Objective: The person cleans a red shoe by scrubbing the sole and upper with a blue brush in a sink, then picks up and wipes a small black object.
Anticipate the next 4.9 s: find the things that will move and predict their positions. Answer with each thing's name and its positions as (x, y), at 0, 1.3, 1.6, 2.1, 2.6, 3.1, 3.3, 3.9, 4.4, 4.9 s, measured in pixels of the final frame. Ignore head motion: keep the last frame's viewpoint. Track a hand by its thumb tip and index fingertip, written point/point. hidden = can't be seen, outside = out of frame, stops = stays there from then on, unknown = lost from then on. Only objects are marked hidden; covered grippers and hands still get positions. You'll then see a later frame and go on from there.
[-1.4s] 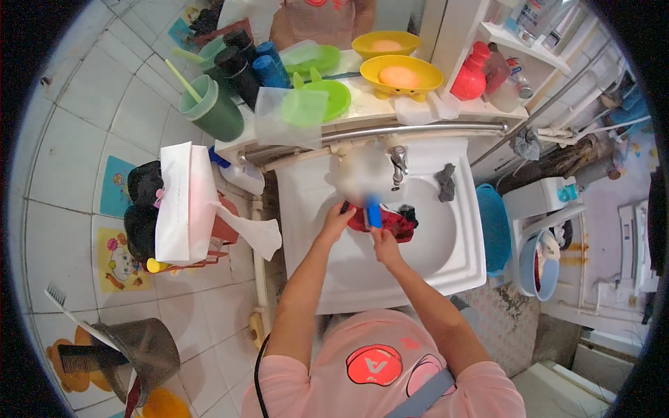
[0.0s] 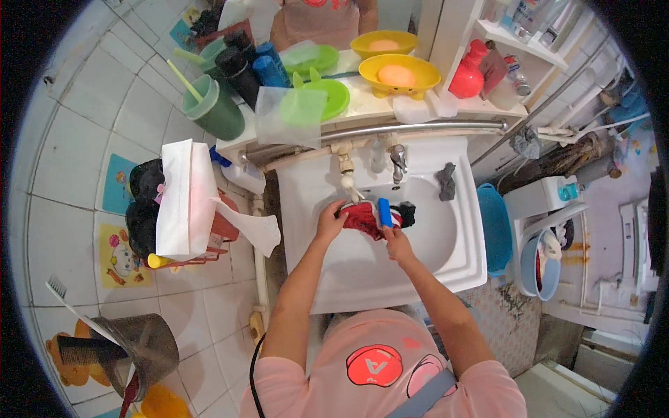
blue scrub brush with orange grip: (386, 217) (387, 218) (380, 224) (374, 225) (370, 225) (381, 219) (375, 221) (374, 221) (383, 218) (376, 221)
left hand: (346, 214)/(344, 203) (344, 215)/(339, 212) (345, 213)/(338, 216) (343, 211)/(339, 209) (354, 215)/(343, 196) (349, 212)/(340, 196) (349, 211)/(342, 192) (351, 220)/(345, 193) (350, 210)/(342, 191) (350, 197)/(346, 198)
right hand: (385, 225)/(387, 234) (381, 226)/(386, 234) (376, 233)/(382, 239) (376, 234)/(383, 242) (378, 233)/(385, 239) (377, 230)/(382, 234) (375, 231)/(379, 236) (372, 231)/(377, 238) (379, 227)/(384, 234) (381, 230)/(387, 238)

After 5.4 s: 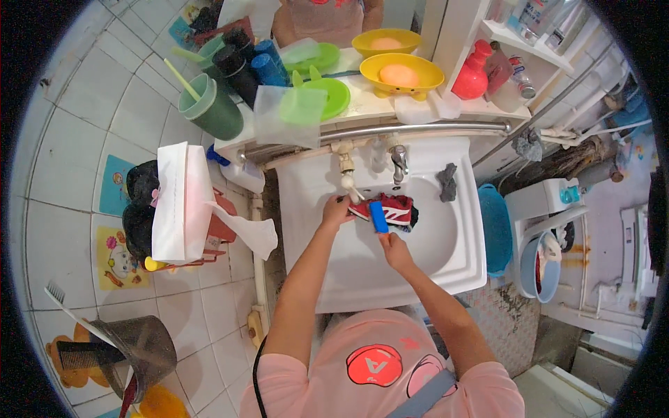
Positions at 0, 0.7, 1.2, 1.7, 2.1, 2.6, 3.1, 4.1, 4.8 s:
red sneaker with white stripes: (380, 210) (362, 214) (359, 216) (365, 217) (368, 220) (364, 220) (376, 225) (384, 229) (382, 225)
blue scrub brush with orange grip: (379, 223) (387, 225) (372, 227) (371, 221) (385, 226) (410, 244) stops
left hand: (350, 196)/(350, 200) (343, 216)/(328, 212) (348, 225)/(334, 208) (351, 227)/(349, 208) (349, 233)/(347, 216) (356, 235)/(349, 225) (382, 265)/(376, 258) (357, 207)/(352, 196) (366, 213)/(362, 204)
right hand: (386, 234)/(391, 242) (383, 233)/(387, 243) (380, 234)/(385, 242) (378, 231)/(383, 239) (386, 233)/(390, 244) (412, 248)/(421, 251) (381, 245)/(377, 243) (403, 248)/(403, 233) (403, 242)/(402, 227)

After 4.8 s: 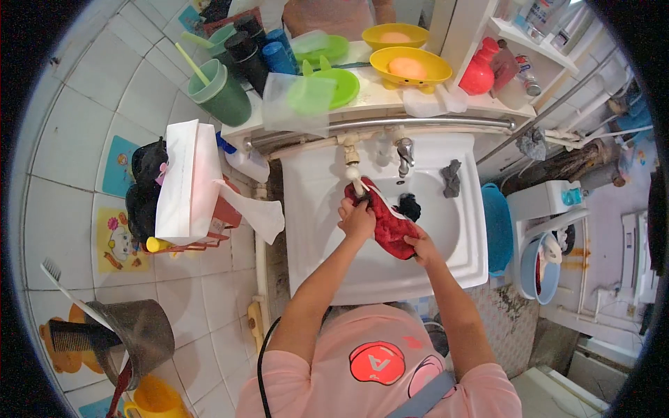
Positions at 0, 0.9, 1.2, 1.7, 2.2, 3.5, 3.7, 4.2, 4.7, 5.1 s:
red sneaker with white stripes: (385, 219) (382, 221) (383, 221) (394, 220) (390, 221) (391, 220) (392, 216) (383, 209) (365, 207) (364, 202)
left hand: (369, 207)/(365, 197) (368, 207)/(363, 206) (369, 212)/(363, 211) (359, 204)/(365, 205) (367, 201)/(363, 206) (360, 201)/(360, 198) (358, 198)/(358, 196) (348, 197)/(343, 192) (332, 208)/(323, 197) (329, 212)/(319, 198)
right hand: (405, 237)/(404, 222) (405, 233)/(403, 229) (409, 233)/(409, 228) (421, 244)/(426, 234) (424, 245)/(429, 234) (423, 222)/(418, 220) (424, 221)/(419, 217) (422, 212)/(417, 209) (405, 201)/(395, 201) (402, 196)/(398, 193)

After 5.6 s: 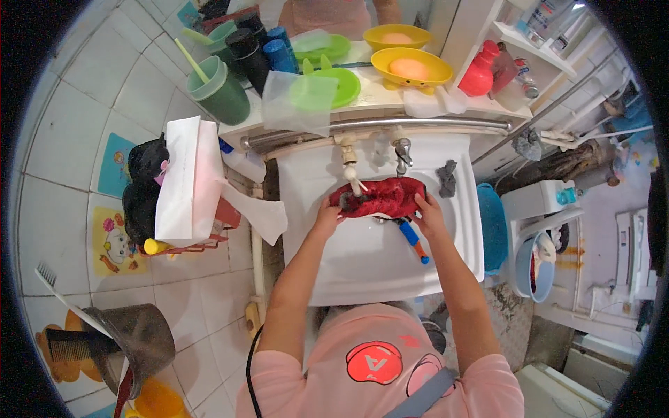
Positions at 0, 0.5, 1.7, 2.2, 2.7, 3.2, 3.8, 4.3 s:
red sneaker with white stripes: (378, 199) (388, 206) (379, 224) (390, 216) (388, 215) (400, 213) (409, 214) (437, 217)
left hand: (341, 209)/(337, 193) (345, 200)/(346, 190) (356, 226)/(347, 201) (360, 222)/(347, 203) (366, 226)/(341, 198) (374, 233)/(361, 202) (382, 225)/(372, 194) (421, 219)/(414, 211)
right hand: (419, 194)/(417, 190) (427, 207)/(422, 205) (419, 226)/(410, 225) (436, 209)/(433, 206) (436, 205)/(437, 203) (441, 209)/(439, 200) (453, 214)/(451, 208) (493, 225)/(487, 216)

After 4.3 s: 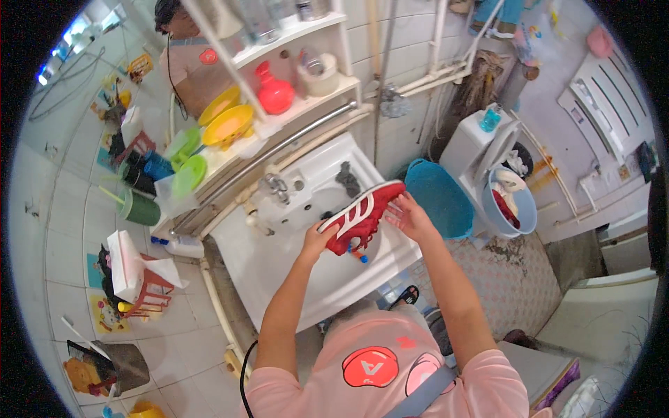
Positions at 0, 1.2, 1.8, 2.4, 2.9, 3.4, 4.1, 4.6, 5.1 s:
red sneaker with white stripes: (360, 216) (536, 218) (523, 214) stops
small black cloth: (332, 225) (332, 225) (332, 225) (332, 225) (332, 225) (332, 225) (327, 233) (294, 248) (289, 237)
left hand: (338, 226)/(334, 222) (533, 205)/(530, 217) (514, 206)/(508, 211) (500, 178)/(496, 187) (386, 189)/(392, 194) (308, 226)/(320, 230) (297, 237)/(308, 240) (292, 241)/(293, 239) (286, 234)/(285, 230)
right hand: (403, 195)/(401, 190) (531, 227)/(530, 221) (521, 226)/(521, 227) (533, 198)/(518, 196) (435, 185)/(417, 191) (348, 218)/(351, 218) (331, 237)/(332, 226) (298, 249)/(293, 245) (271, 227)/(263, 210)

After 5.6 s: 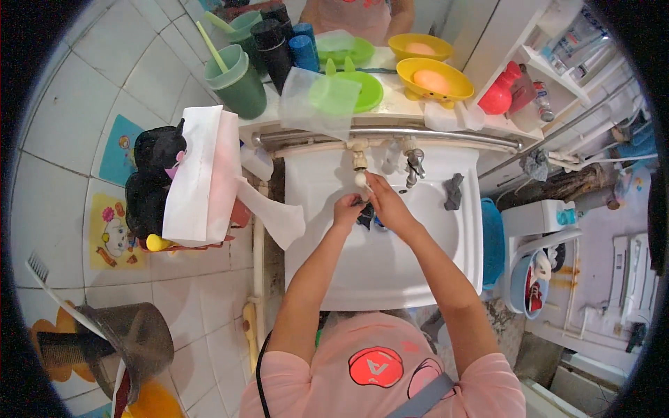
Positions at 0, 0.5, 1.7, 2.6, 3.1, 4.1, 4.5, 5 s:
left hand: (366, 203)/(365, 196) (367, 206)/(366, 198) (351, 205)/(356, 208) (355, 218)/(352, 215) (352, 203)/(356, 208) (355, 201)/(358, 201) (356, 202)/(359, 205) (366, 198)/(374, 198)
right hand: (374, 195)/(369, 173) (373, 214)/(373, 204) (368, 220)/(369, 207) (391, 202)/(391, 190) (381, 212)/(380, 210) (365, 217)/(365, 215) (375, 210)/(372, 205) (369, 208)/(372, 198)

